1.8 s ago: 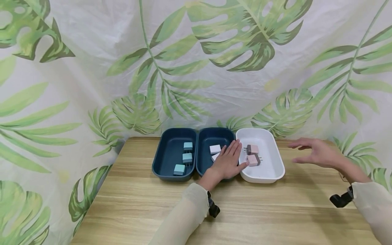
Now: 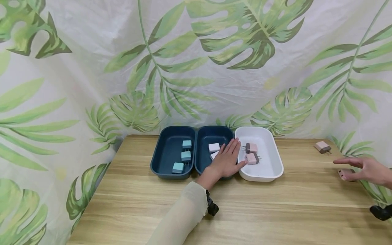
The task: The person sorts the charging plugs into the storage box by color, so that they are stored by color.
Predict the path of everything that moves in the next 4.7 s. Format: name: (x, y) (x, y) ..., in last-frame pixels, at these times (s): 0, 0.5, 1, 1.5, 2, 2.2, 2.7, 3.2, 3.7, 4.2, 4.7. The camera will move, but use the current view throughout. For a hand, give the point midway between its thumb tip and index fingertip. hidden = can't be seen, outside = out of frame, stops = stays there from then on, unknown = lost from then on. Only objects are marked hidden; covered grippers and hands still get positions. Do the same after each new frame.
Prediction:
pink charging plug: (347, 174) (347, 174) (346, 174) (343, 176) (342, 178) (341, 177) (338, 176) (333, 172) (325, 165) (319, 162) (309, 160)
right hand: (326, 168) (331, 171) (332, 173) (331, 175) (331, 177) (330, 176) (325, 174) (319, 171) (312, 164) (305, 162) (296, 160)

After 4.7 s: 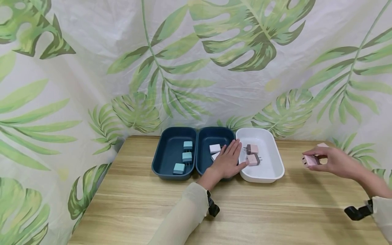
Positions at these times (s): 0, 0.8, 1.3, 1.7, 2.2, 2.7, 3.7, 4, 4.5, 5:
pink charging plug: (311, 161) (292, 157) (281, 158) (272, 159) (266, 161) (261, 163) (249, 169) stops
right hand: (297, 161) (279, 158) (268, 159) (260, 160) (254, 162) (249, 163) (254, 158) (257, 157) (265, 155) (275, 151)

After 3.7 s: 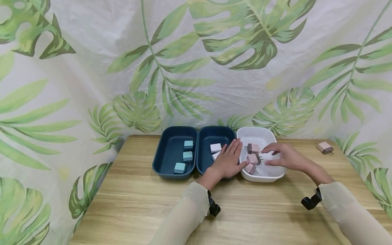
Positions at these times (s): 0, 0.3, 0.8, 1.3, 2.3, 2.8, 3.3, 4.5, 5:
pink charging plug: (325, 147) (325, 147) (325, 147) (325, 147) (325, 147) (325, 147) (325, 147) (322, 150) (319, 154)
right hand: (255, 157) (258, 157) (266, 154) (276, 151) (302, 148) (309, 148) (310, 148) (308, 150) (306, 153)

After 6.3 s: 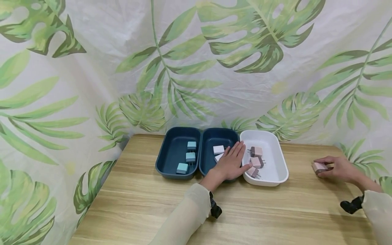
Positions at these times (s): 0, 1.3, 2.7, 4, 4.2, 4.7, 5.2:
pink charging plug: (320, 167) (315, 159) (294, 157) (277, 163) (276, 165) (270, 175) (270, 175)
right hand: (307, 168) (301, 160) (280, 158) (265, 163) stops

